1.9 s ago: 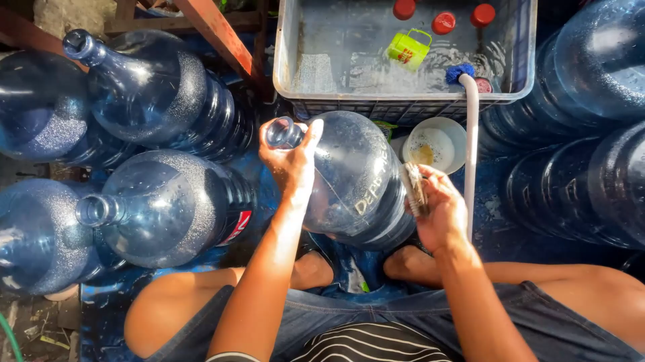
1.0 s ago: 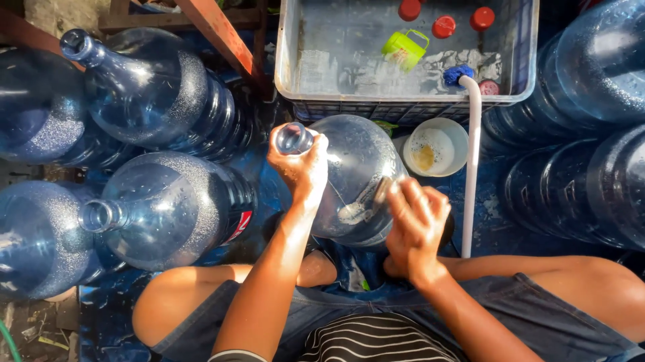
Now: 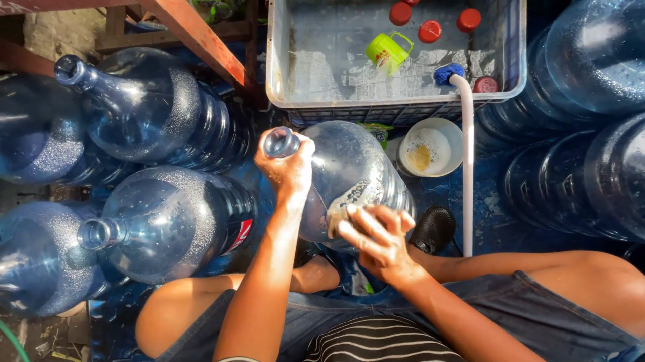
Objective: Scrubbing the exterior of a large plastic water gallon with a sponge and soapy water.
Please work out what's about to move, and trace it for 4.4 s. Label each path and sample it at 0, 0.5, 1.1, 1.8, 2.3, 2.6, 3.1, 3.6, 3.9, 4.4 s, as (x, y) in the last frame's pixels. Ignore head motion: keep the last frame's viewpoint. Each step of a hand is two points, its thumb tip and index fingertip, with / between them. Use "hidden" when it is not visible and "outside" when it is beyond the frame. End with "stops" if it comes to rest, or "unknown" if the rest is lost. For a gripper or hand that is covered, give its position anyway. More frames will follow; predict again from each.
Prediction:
blue plastic water gallon: (346, 184) (342, 189) (341, 188) (345, 193) (350, 200) (348, 201) (349, 205) (351, 205) stops
small brown sponge: (341, 218) (359, 210) (338, 223) (346, 226) (364, 169) (367, 156) (360, 161) (378, 205) (376, 202) (357, 237)
left hand: (308, 138)/(293, 133) (313, 150)/(301, 143) (326, 155)/(315, 149) (334, 168)/(321, 158) (350, 170)/(336, 163) (352, 180)/(331, 172) (353, 186)/(331, 169) (357, 197)/(340, 181) (362, 193)/(342, 179) (362, 198)/(341, 176)
right hand: (361, 235)/(335, 228) (390, 226)/(358, 209) (364, 245)/(335, 219) (374, 251)/(336, 226) (363, 188)/(369, 161) (380, 188)/(371, 147) (396, 187)/(353, 150) (400, 242)/(377, 204) (391, 230)/(358, 202) (384, 253)/(350, 243)

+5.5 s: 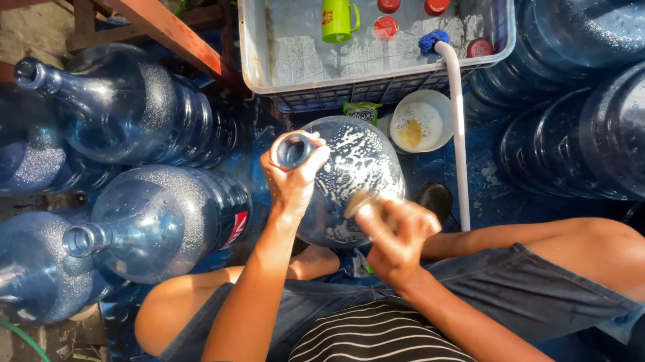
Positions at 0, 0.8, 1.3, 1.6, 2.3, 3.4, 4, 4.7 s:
blue plastic water gallon: (343, 181) (335, 180) (330, 184) (329, 179) (325, 183) (331, 178) (329, 185) (329, 188)
small brown sponge: (359, 204) (349, 205) (376, 208) (341, 230) (356, 186) (337, 188) (388, 167) (360, 162)
left hand: (328, 152)/(315, 143) (298, 158)/(290, 147) (298, 165)/(293, 149) (290, 131)/(268, 121) (286, 137)/(268, 126) (299, 159)/(284, 142) (304, 169)/(289, 152) (306, 172)/(293, 158)
right hand: (377, 219)/(356, 208) (367, 226)/(342, 217) (393, 229)/(374, 213) (366, 239)/(337, 239) (362, 200)/(359, 182) (356, 204)/(321, 189) (398, 184)/(386, 162) (390, 179)/(350, 154)

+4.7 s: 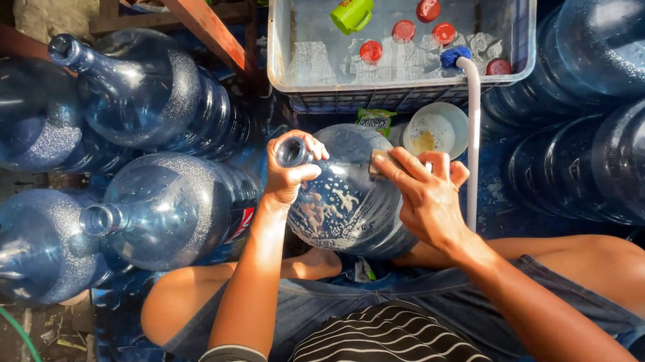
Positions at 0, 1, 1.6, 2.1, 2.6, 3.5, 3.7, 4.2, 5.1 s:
blue plastic water gallon: (345, 188) (345, 186) (341, 186) (343, 184) (344, 185) (342, 177) (332, 171) (330, 176) (332, 190)
small brown sponge: (380, 164) (338, 142) (365, 164) (358, 179) (426, 137) (404, 141) (366, 146) (355, 193) (403, 141)
left hand: (323, 171)/(311, 156) (323, 168)/(317, 151) (320, 169)/(321, 154) (315, 169)/(316, 153) (314, 175)/(308, 153) (306, 139)/(292, 127) (305, 112)/(276, 107) (297, 122)/(279, 109) (311, 135)/(297, 118)
right hand: (408, 184)/(371, 155) (334, 168)/(333, 136) (378, 202)/(364, 153) (387, 207)/(349, 174) (432, 158)/(428, 129) (408, 160)/(410, 131) (380, 170)/(370, 145) (374, 210)/(357, 192) (419, 169)/(403, 142)

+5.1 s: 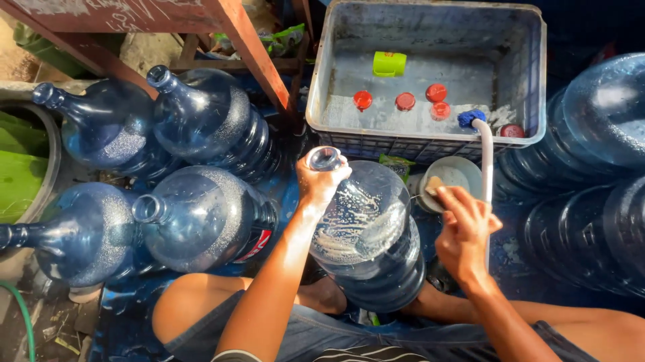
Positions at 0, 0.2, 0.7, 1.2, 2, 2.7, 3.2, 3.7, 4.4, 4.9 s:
blue plastic water gallon: (361, 223) (362, 221) (358, 215) (364, 201) (357, 204) (359, 201) (358, 215) (370, 216) (368, 218) (358, 230)
small brown sponge: (435, 187) (450, 198) (442, 181) (440, 187) (389, 175) (386, 200) (376, 193) (367, 166) (387, 174) (388, 193)
left hand: (349, 170)/(339, 153) (344, 171)/(331, 156) (337, 195)/(329, 176) (338, 169)/(326, 153) (338, 163)/(328, 152) (332, 156)/(325, 149) (349, 178)/(338, 168) (367, 176)/(353, 168) (372, 181)/(352, 171) (351, 184)/(332, 170)
right hand: (448, 215)/(435, 187) (452, 213)/(455, 190) (439, 187)/(442, 184) (441, 203)/(443, 183) (407, 208)/(385, 175) (393, 225)/(386, 202) (395, 226)/(374, 194) (374, 199)/(372, 168) (388, 203)/(389, 175) (408, 218)/(390, 199)

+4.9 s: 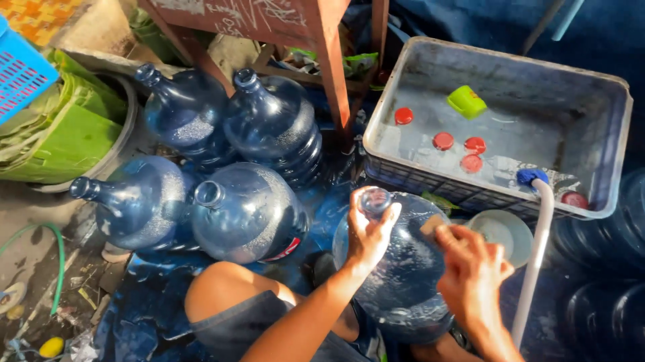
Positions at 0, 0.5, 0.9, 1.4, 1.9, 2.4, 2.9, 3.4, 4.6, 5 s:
blue plastic water gallon: (397, 258) (389, 245) (388, 243) (403, 241) (408, 240) (405, 249) (410, 246) (419, 249) (420, 251) (413, 250)
small brown sponge: (433, 226) (441, 257) (442, 254) (463, 242) (411, 253) (441, 233) (426, 236) (447, 220) (423, 208) (458, 204)
left hand: (397, 210)/(379, 192) (389, 187)/(368, 177) (380, 185)/(369, 172) (397, 208)/(390, 189) (391, 199)/(387, 187) (395, 216)/(389, 199) (406, 235)/(400, 215) (410, 230)/(406, 204) (406, 233)/(400, 187) (412, 220)/(390, 198)
right hand: (450, 256)/(435, 232) (446, 283)/(445, 261) (443, 281)/(444, 256) (468, 273)/(462, 238) (428, 289)/(407, 257) (473, 262)/(435, 223) (449, 281)/(419, 239) (443, 256)/(444, 217) (445, 250)/(425, 208) (475, 241)/(457, 201)

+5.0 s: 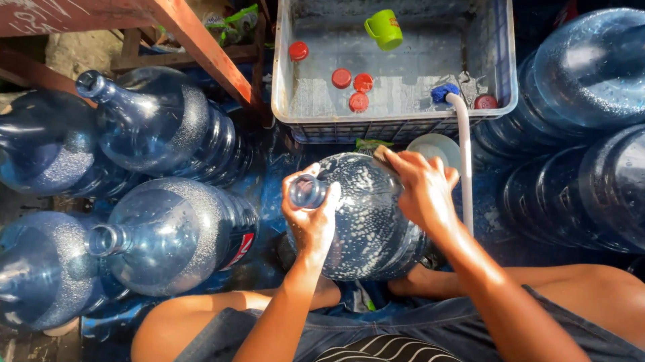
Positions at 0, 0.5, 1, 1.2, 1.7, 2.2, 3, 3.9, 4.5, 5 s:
blue plastic water gallon: (353, 216) (340, 207) (336, 208) (341, 212) (339, 207) (336, 212) (340, 224) (338, 215) (338, 208) (338, 202)
small brown sponge: (384, 156) (360, 223) (385, 227) (349, 219) (356, 243) (393, 202) (386, 192) (358, 200) (384, 199) (362, 198)
left hand: (343, 188)/(315, 173) (310, 170)/(291, 159) (305, 169)/(292, 159) (315, 175)/(302, 165) (315, 186)/(301, 166) (312, 192)/(299, 172) (321, 186)/(308, 168) (316, 184)/(302, 163) (312, 173)/(299, 157) (309, 168)/(297, 153)
right hand: (408, 187)/(383, 153) (383, 247)/(357, 229) (398, 241)/(380, 225) (376, 236)/(345, 224) (373, 261)/(354, 251) (402, 221)/(392, 202) (401, 211)/(387, 192) (379, 216)/(358, 204) (402, 221)/(382, 197) (382, 221)/(358, 205)

